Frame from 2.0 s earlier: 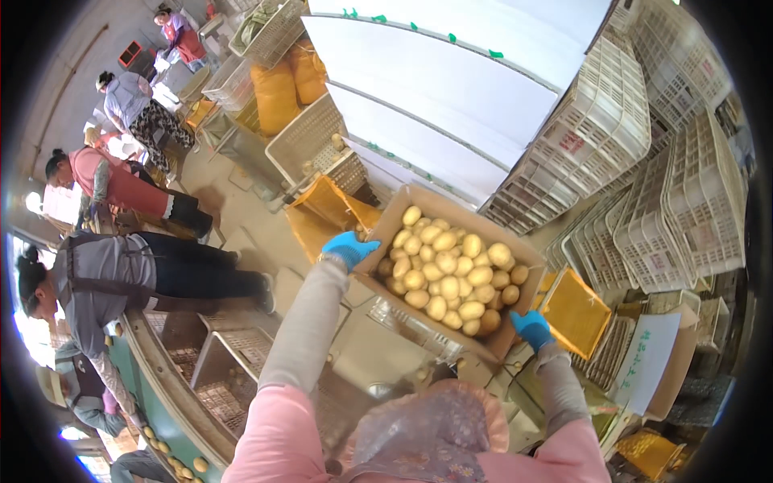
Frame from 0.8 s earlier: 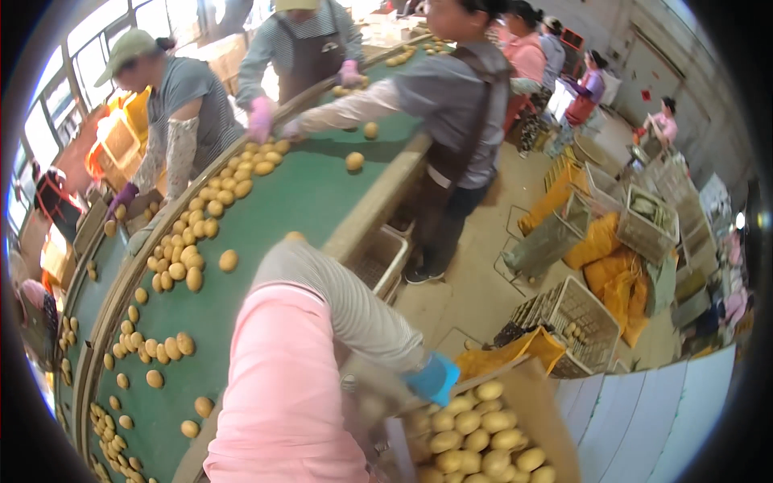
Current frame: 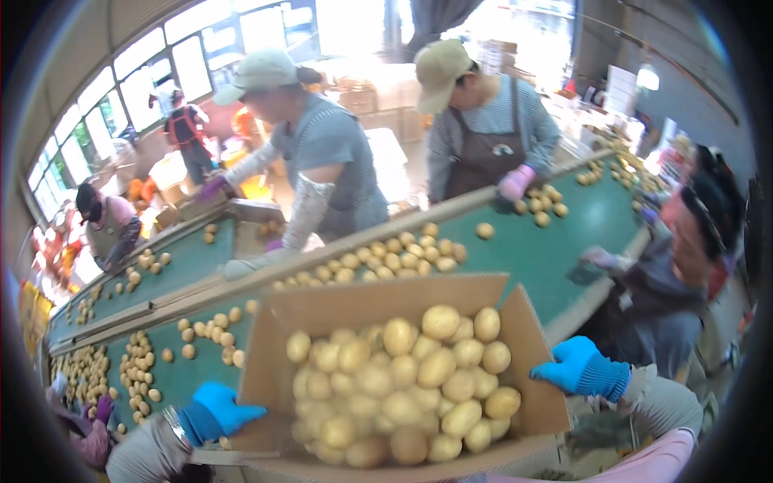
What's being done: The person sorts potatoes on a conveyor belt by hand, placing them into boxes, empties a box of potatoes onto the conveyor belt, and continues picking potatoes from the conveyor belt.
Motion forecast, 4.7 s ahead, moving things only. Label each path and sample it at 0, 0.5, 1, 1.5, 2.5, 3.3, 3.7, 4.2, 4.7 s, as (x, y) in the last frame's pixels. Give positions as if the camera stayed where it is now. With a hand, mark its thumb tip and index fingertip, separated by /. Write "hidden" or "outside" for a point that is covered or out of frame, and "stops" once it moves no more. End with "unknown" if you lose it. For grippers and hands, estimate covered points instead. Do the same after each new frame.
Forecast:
cardboard box of potatoes: (401, 377) (375, 371) (363, 346) (384, 225) (132, 128) stops
left hand: (261, 412)/(245, 418) (273, 406)/(269, 397) (292, 397)/(289, 387) (313, 345)/(314, 336) (272, 448)/(254, 432) (243, 450)/(234, 444) (265, 449)/(252, 426) (220, 403)/(213, 381) (273, 423)/(270, 408)
right hand: (536, 384)/(555, 385) (514, 373)/(520, 371) (508, 362)/(529, 360) (500, 219)/(516, 219) (429, 284)/(444, 270) (304, 343)/(314, 316) (285, 403)/(290, 378) (328, 402)/(344, 381) (326, 387)/(336, 361)

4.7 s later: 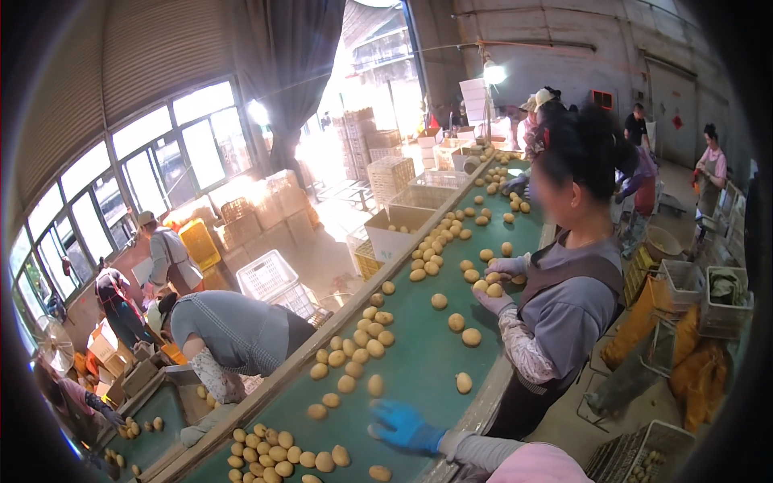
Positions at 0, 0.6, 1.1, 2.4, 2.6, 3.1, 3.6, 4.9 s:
left hand: outside outside/(321, 482) outside outside outside outside/(351, 466) outside/(286, 474) (371, 470)/(352, 452)
right hand: (379, 433)/(373, 410) (330, 451)/(315, 437) (313, 462)/(300, 443) (362, 465)/(356, 447) (415, 395)/(427, 373) (325, 423)/(325, 406) (366, 366)/(370, 349) (366, 384)/(364, 360)

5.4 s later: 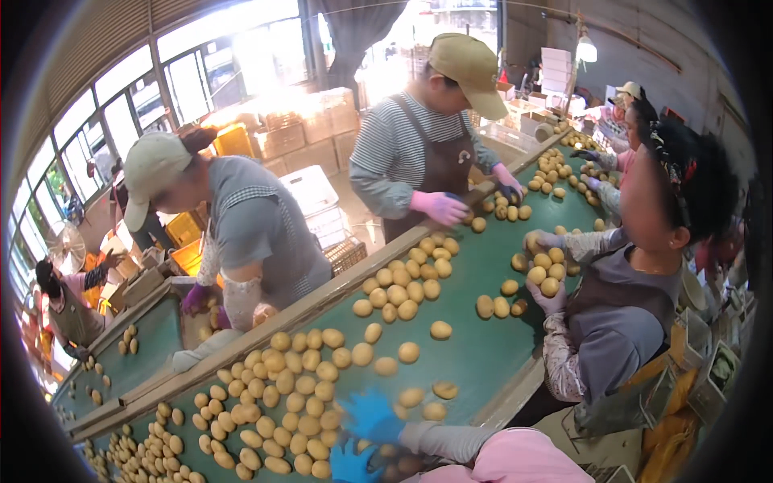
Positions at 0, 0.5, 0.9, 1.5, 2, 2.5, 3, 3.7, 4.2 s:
left hand: (391, 465)/(386, 447) (287, 477)/(285, 477) outside (303, 481)/(301, 472) outside/(217, 477) outside outside (176, 471)/(164, 460) outside
right hand: (345, 425)/(338, 402) (365, 465)/(346, 448) (416, 402)/(423, 376) (328, 461)/(324, 440) (411, 373)/(432, 354) (336, 367)/(356, 347) (211, 453)/(208, 432) (306, 384)/(326, 370) (202, 420)/(205, 400)

